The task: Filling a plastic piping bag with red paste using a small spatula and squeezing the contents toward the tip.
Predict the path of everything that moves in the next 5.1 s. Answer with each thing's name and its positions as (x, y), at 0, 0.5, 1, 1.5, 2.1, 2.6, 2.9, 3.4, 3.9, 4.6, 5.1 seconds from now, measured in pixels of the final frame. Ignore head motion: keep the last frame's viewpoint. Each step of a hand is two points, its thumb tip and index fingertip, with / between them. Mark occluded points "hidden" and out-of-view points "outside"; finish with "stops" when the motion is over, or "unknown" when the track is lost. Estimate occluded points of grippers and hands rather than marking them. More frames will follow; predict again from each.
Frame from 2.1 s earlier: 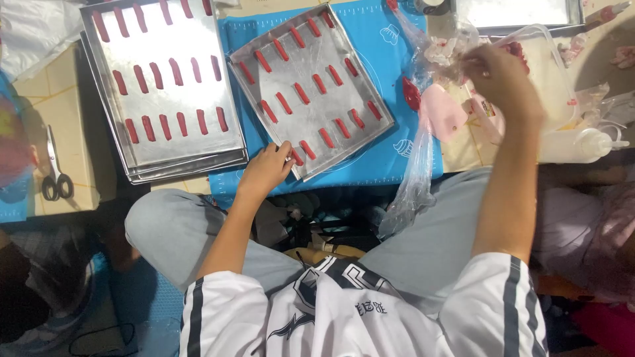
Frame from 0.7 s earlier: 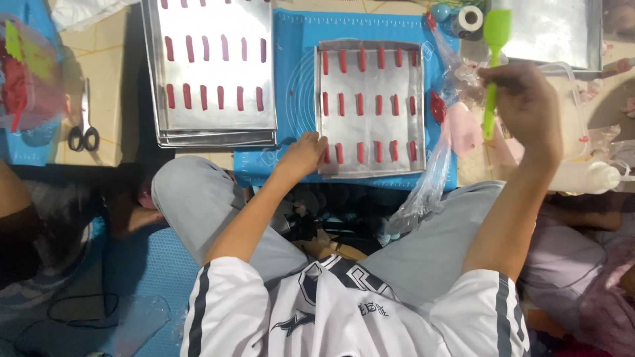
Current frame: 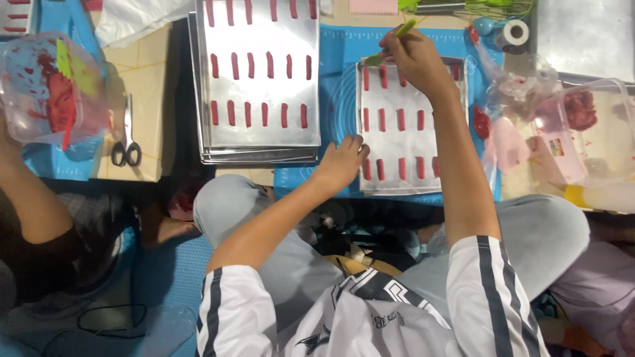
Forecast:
small green spatula: (391, 44) (382, 50) (395, 74) (384, 65) (377, 70) (418, 81) (413, 80) (414, 76) (422, 47) (407, 48) (430, 48)
left hand: (355, 161)/(363, 145) (353, 165)/(363, 150) (346, 170)/(363, 151) (350, 168)/(364, 151) (343, 169)/(361, 152) stops
right hand: (390, 37)/(384, 44) (379, 48)/(380, 60) (393, 68)/(386, 80) (380, 58)/(383, 68) (372, 69)/(378, 73) (420, 78)/(410, 83) (411, 78)/(405, 82) (413, 73)/(404, 82) (425, 44)/(412, 49) (409, 43)/(399, 50) (433, 44)/(421, 50)

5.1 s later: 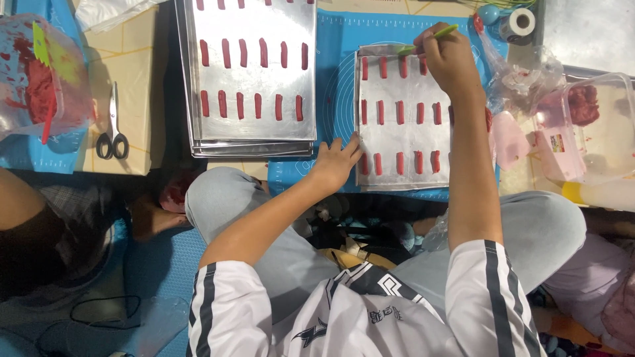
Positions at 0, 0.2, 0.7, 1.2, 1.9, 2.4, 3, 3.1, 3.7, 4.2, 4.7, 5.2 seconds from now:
metal baking tray with red paste strips: (413, 116) (412, 117) (412, 116) (415, 117) (413, 123) (413, 131) stops
small green spatula: (428, 41) (426, 42) (432, 69) (437, 54) (490, 88) (469, 94) (459, 86) (470, 84) (481, 79) (487, 77) (500, 76) (427, 113)
left hand: (341, 166)/(357, 146) (340, 166)/(358, 147) (338, 167)/(357, 145) (340, 165)/(358, 146) (353, 173)/(368, 156) (343, 172)/(362, 168) (344, 179)/(364, 171) (344, 178)/(364, 170) (343, 180)/(363, 169) (342, 179)/(363, 168) (346, 179)/(363, 167) (351, 173)/(366, 158)
right hand: (431, 37)/(419, 44) (429, 39)/(417, 45) (435, 61)/(424, 70) (439, 48)/(426, 60) (487, 87)/(489, 90) (465, 95)/(464, 92) (456, 86)/(458, 87) (461, 83)/(463, 87) (477, 77)/(478, 78) (489, 69)/(483, 75) (508, 73)/(490, 79) (426, 115)/(416, 116)

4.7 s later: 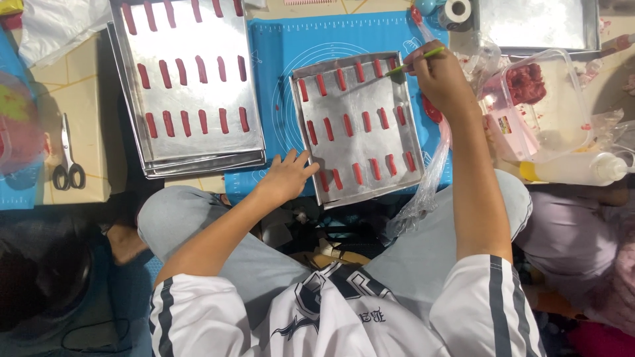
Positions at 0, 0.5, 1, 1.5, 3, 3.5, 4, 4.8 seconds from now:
small green spatula: (414, 62) (340, 108) (316, 124) (320, 119) (343, 112) (351, 114) (354, 110) (383, 98)
left hand: (297, 181)/(312, 167) (301, 175)/(314, 158) stops
right hand: (420, 59)/(407, 66) (338, 110)/(333, 113) (317, 129)/(315, 127) (318, 121)/(316, 122) (338, 111)/(338, 116) (353, 109)/(348, 118) (356, 106)/(357, 115) (384, 95)/(378, 105)

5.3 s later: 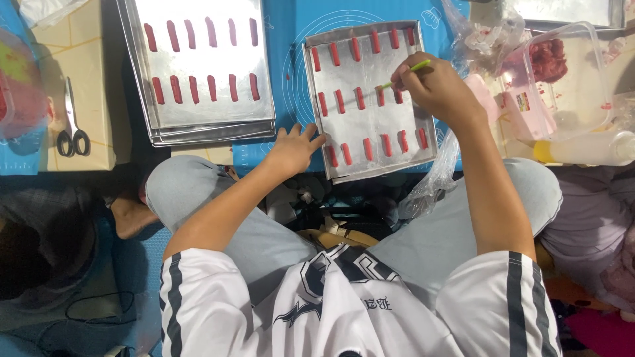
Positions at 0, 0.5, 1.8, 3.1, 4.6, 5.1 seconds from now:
metal baking tray with red paste strips: (370, 100) (370, 100) (369, 99) (371, 80) stops
small green spatula: (403, 75) (399, 87) (433, 65) (347, 129) (370, 134) (387, 115)
left hand: (303, 153)/(322, 136) (303, 152)/(322, 135) (313, 155)/(323, 134) (324, 130)/(318, 114) stops
right hand: (408, 72)/(398, 80) (399, 79)/(396, 98) (435, 62)/(427, 66) (345, 130)/(347, 136) (369, 131)/(365, 140) (391, 113)/(385, 118)

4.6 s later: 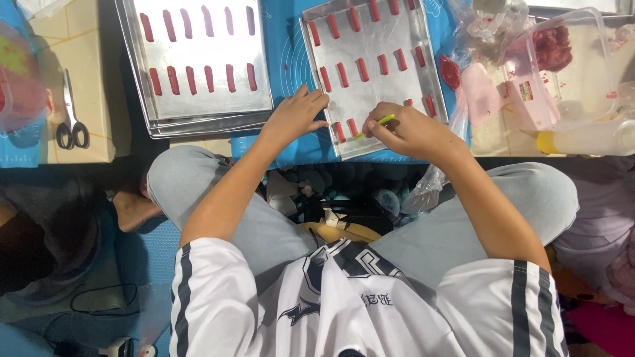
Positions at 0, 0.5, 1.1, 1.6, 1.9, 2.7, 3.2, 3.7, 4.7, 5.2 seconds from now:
metal baking tray with red paste strips: (375, 72) (374, 72) (374, 72) (374, 71) (374, 70) (374, 72) (374, 72) (374, 72) (315, 42) (184, 47)
small green spatula: (374, 127) (392, 107) (399, 114) (411, 102) (422, 112) (440, 93) (440, 106) (457, 102) (494, 93) (496, 94)
left hand: (326, 123)/(321, 106) (326, 123)/(320, 107) (325, 122)/(321, 107) (323, 122)/(320, 107) (324, 122)/(321, 107) (323, 122)/(319, 107) (324, 122)/(319, 107) (325, 123)/(320, 108) (253, 34)/outside (110, 62)/(99, 46)
right hand: (373, 124)/(369, 133) (395, 105)/(390, 111) (399, 108)/(391, 116) (415, 99)/(407, 102) (423, 104)/(412, 115) (441, 95)/(432, 96) (447, 100)/(436, 106) (457, 96)/(454, 102) (531, 77)/(505, 83) (531, 76)/(510, 84)

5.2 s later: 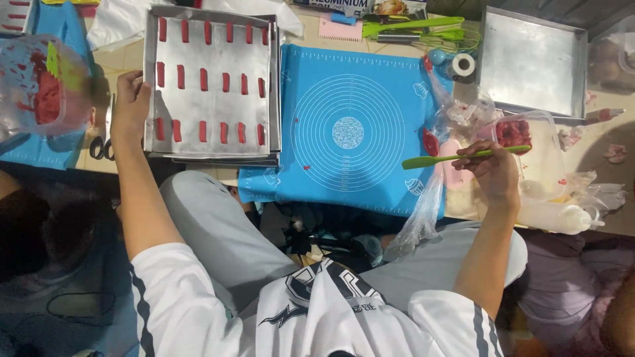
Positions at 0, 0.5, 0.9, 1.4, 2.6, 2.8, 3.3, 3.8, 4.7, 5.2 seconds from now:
metal baking tray with red paste strips: (210, 85) (232, 78) stops
small green spatula: (464, 157) (504, 176) (605, 245) (577, 239) (511, 142) (484, 127) (471, 127) (554, 140) (556, 146) (550, 139)
empty metal baking tray: (534, 64) (534, 64) (534, 64) (529, 57) (358, 113) (361, 120) (371, 113) (374, 105) (363, 113) (363, 113)
left hand: (147, 87)/(141, 74) (151, 67)/(142, 55) (422, 56)/(432, 47) (473, 74)/(483, 76) (335, 179)/(343, 170) (338, 189)/(345, 184) (349, 180)/(352, 172) (367, 177)/(370, 169) (456, 164)/(479, 155) (455, 163)/(491, 159)
right hand: (492, 146)/(475, 150) (548, 163)/(523, 172) outside (630, 215)/(601, 230) (545, 130)/(516, 135) (480, 133)/(483, 128) (460, 139)/(465, 128) (579, 130)/(565, 132) (579, 141)/(584, 135) (576, 133)/(575, 141)

